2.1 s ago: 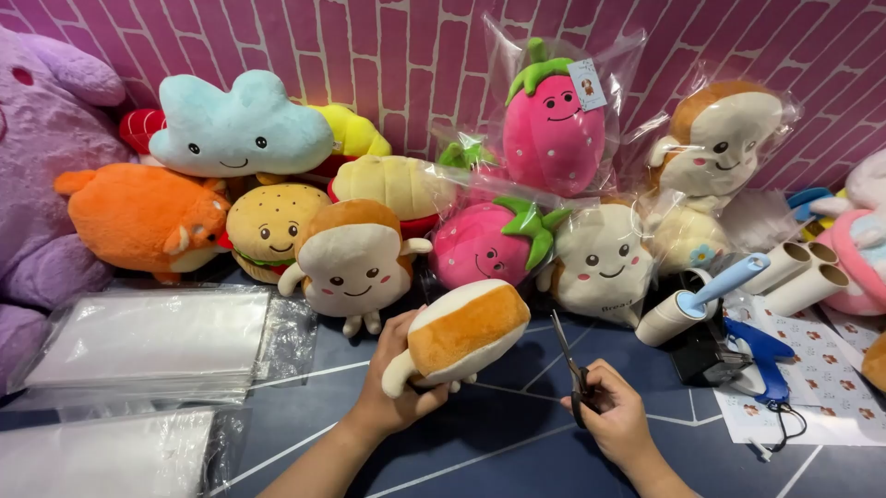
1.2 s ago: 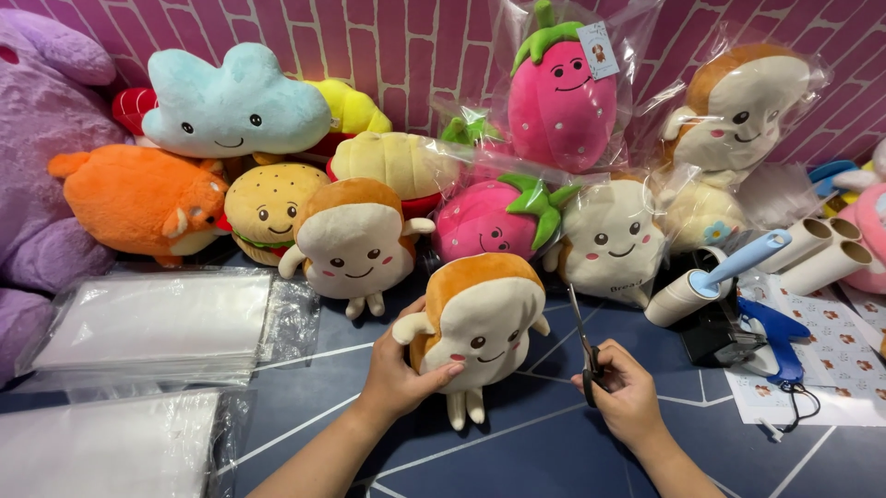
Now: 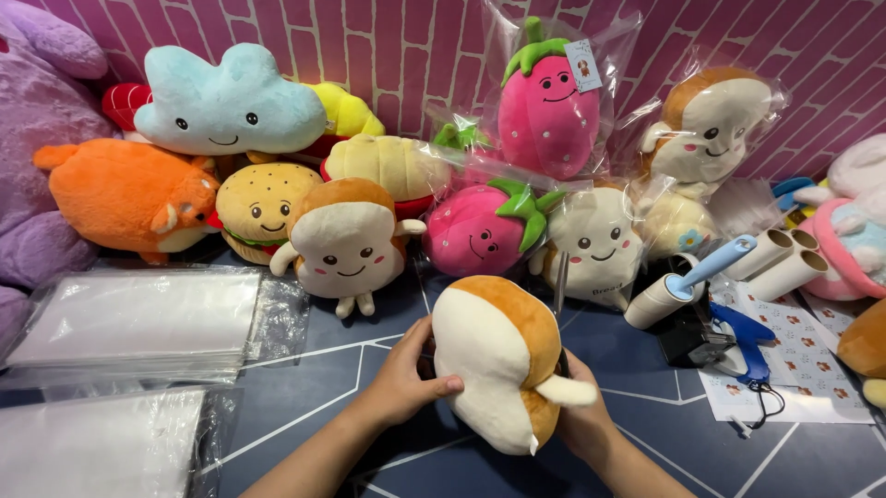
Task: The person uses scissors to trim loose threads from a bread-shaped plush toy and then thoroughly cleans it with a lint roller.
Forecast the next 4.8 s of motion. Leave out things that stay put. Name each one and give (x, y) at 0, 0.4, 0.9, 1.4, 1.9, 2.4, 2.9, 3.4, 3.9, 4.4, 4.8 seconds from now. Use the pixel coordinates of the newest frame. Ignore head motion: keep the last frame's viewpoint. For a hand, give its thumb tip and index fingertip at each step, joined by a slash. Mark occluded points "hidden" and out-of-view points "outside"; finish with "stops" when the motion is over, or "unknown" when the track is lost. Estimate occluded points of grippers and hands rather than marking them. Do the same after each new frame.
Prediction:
bread-shaped plush toy: (498, 362) (467, 337) (471, 324) (475, 325) (472, 333) (475, 331) (469, 331) stops
black-handled scissors: (561, 307) (559, 317) (560, 330) (564, 329) (560, 329) (543, 383) (547, 396) (547, 392) (547, 390) (552, 383) (565, 373)
left hand: (462, 383)/(455, 318) (422, 337)/(417, 309) (415, 343)/(423, 293) (417, 345)/(419, 305) (417, 346)/(429, 307) (416, 331)/(434, 308) (408, 329)/(435, 313) (406, 323)/(442, 311) (404, 324)/(439, 311) (402, 324)/(438, 310) (421, 336)/(430, 307)
right hand: (526, 371)/(524, 348) (546, 338)/(542, 355) (544, 357)/(533, 338) (550, 356)/(537, 335) (548, 354)/(532, 344) (539, 398)/(574, 390) (559, 414)/(589, 400) (554, 408)/(590, 398) (566, 393)/(596, 400) (573, 389)/(595, 395) (563, 393)/(599, 383)

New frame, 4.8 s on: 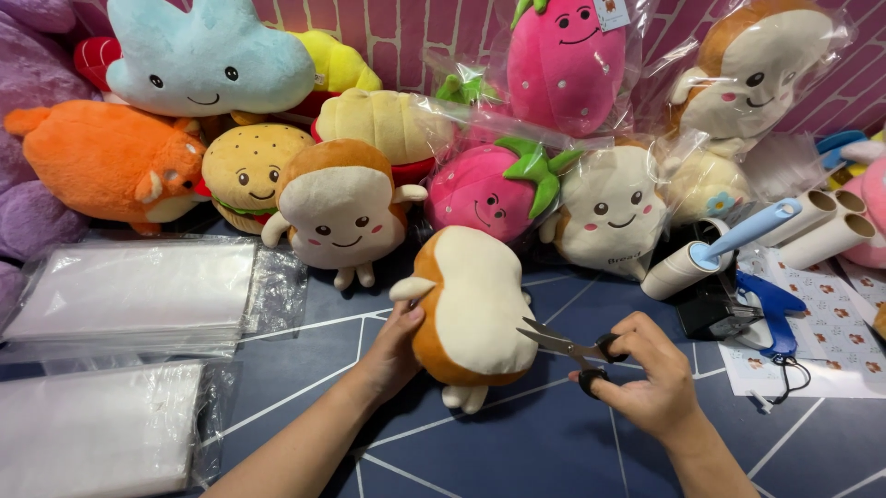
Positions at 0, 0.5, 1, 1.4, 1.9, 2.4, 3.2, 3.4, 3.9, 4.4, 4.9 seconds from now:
bread-shaped plush toy: (472, 308) (486, 317) (488, 318) (487, 319) (487, 319) (488, 320) (474, 319) stops
black-handled scissors: (574, 350) (556, 343) (550, 375) (551, 377) (551, 377) (556, 368) (535, 346) (529, 347) (529, 344) (528, 345) (574, 312)
left hand: (421, 312)/(432, 280) (441, 314)/(442, 272) (444, 317)/(440, 266) (444, 317)/(438, 267) (444, 318)/(438, 267) (444, 319)/(438, 267) (435, 348)/(431, 263) (423, 321)/(441, 262) (424, 315)/(441, 263) (445, 337)/(438, 266) (422, 335)/(429, 264)
right hand: (572, 371)/(611, 361) (565, 368)/(600, 364) (579, 402)/(611, 393) (583, 403)/(612, 397) (583, 400)/(613, 398) (584, 388)/(616, 393) (554, 370)/(579, 372) (550, 373)/(571, 373) (552, 371)/(570, 371) (542, 374)/(577, 372) (568, 342)/(609, 347)

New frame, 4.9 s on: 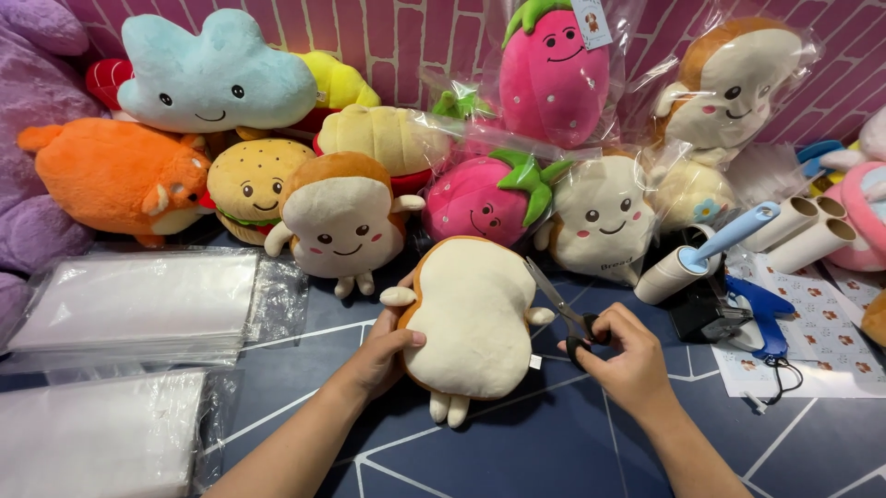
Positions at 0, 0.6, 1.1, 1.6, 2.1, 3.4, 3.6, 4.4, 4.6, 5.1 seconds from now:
bread-shaped plush toy: (468, 321) (476, 335) (476, 341) (472, 331) (475, 344) (460, 317) (459, 317) (450, 313) (448, 313) (443, 310)
black-handled scissors: (569, 315) (586, 322) (580, 330) (581, 326) (597, 315) (538, 341) (536, 341) (551, 353) (541, 359) (533, 361)
left hand: (421, 338)/(428, 271) (429, 347)/(438, 276) (428, 348)/(440, 277) (423, 337)/(435, 274) (421, 349)/(441, 280) (414, 314)/(426, 270) (415, 313)/(428, 267) (396, 294)/(422, 269) (393, 292)/(419, 271) (386, 291)/(415, 283)
right hand: (564, 345)/(603, 349) (580, 350)/(607, 351) (580, 360)/(608, 359) (578, 353)/(602, 357) (595, 345)/(621, 350) (544, 375)/(589, 368) (561, 376)/(590, 370) (547, 390)/(593, 374) (544, 388)/(590, 377) (538, 386)/(586, 382)

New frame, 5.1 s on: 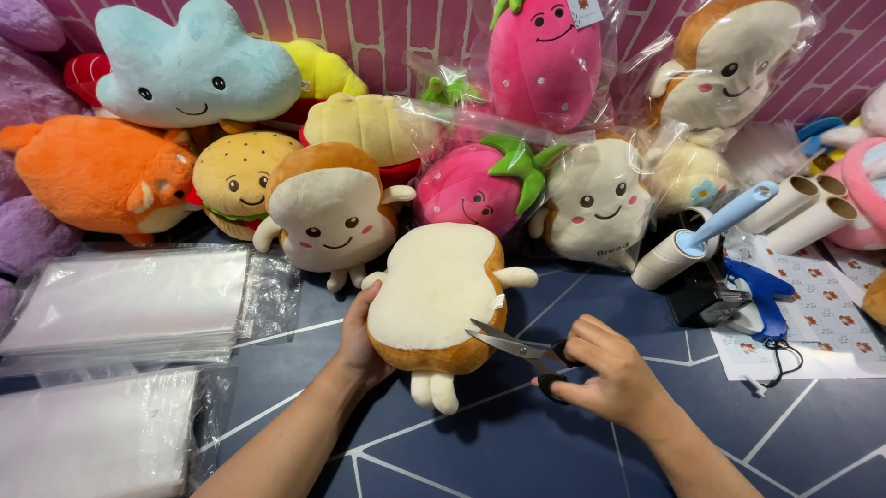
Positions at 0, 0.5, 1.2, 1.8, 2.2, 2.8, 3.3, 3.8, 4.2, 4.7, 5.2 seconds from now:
bread-shaped plush toy: (438, 302) (436, 300) (427, 280) (427, 280) (423, 276) (425, 274) (424, 275) (426, 277) (426, 277) (447, 288) (457, 277)
black-handled scissors: (529, 351) (548, 340) (533, 334) (535, 334) (561, 320) (532, 334) (540, 328) (525, 336) (527, 334) (586, 307) (560, 316)
left hand: (379, 285)/(408, 276) (379, 284)/(415, 279) (368, 293)/(367, 248) (366, 291)/(371, 250) (362, 289)/(366, 245) (361, 292)/(348, 254) (361, 292)/(349, 252) (373, 297)/(343, 257) (370, 296)/(347, 253) (431, 324)/(368, 250) (443, 336)/(432, 277)
right hand: (535, 376)/(583, 371) (546, 357)/(593, 366) (533, 368)/(578, 367) (536, 363)/(584, 368) (553, 351)/(598, 364) (529, 361)/(575, 367) (541, 351)/(580, 367) (523, 362)/(568, 367) (541, 353)/(566, 367) (571, 331)/(602, 351) (549, 345)/(588, 357)

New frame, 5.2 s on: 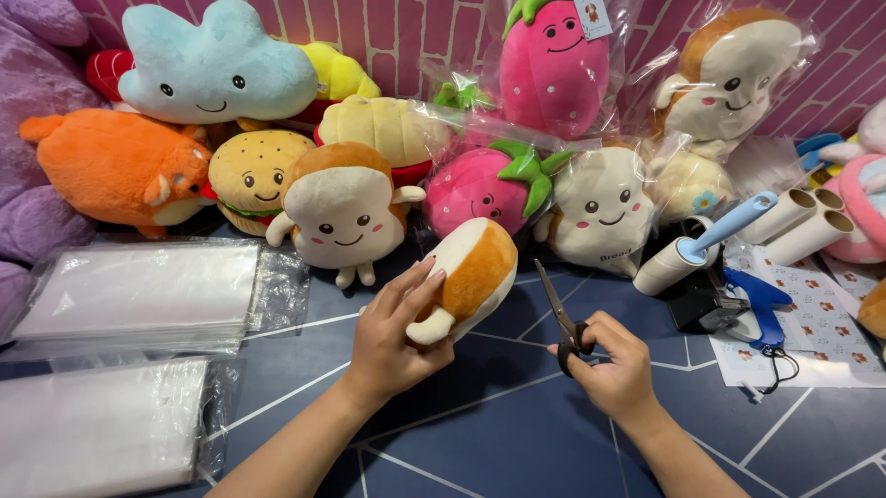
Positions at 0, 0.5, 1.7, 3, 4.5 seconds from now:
bread-shaped plush toy: (465, 277) (462, 279) (461, 280) (460, 299) (462, 303)
black-handled scissors: (563, 318) (537, 335) (538, 329) (557, 337) (559, 338)
left hand: (449, 334)/(441, 276) (448, 334)/(430, 291) (449, 334)/(429, 292) (412, 305)/(403, 263) (415, 309)/(409, 266)
right hand: (552, 347)/(590, 360) (533, 359)/(572, 357) (537, 346)/(574, 364) (552, 359)/(593, 353) (560, 358)/(600, 357)

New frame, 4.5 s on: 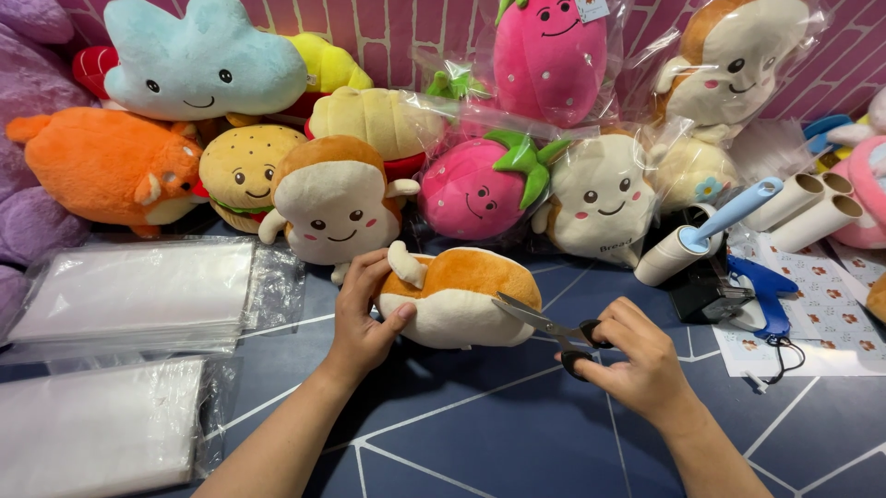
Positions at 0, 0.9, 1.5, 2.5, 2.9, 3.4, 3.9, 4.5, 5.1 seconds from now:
black-handled scissors: (558, 331) (607, 290) (622, 310) (852, 322) (840, 328) stops
lint roller with blue handle: (695, 239) (695, 239) (695, 239) (695, 239) (695, 239) (695, 239) (698, 246) (778, 183) (518, 282)
left hand: (410, 304)/(404, 261) (404, 302)/(396, 259) (390, 300)/(391, 257) (389, 298)/(388, 255) (388, 300)/(387, 255) (419, 316)/(396, 272) (458, 339)/(442, 274) (479, 367)/(436, 258) (460, 336)/(420, 247)
right hand: (559, 351)/(599, 349) (612, 317)/(626, 315) (626, 326)/(645, 337) (830, 335)/(852, 342) (855, 304)/(855, 312) (805, 240)/(789, 251) (727, 211)/(730, 226) (742, 263)/(777, 222) (558, 329)/(555, 298)

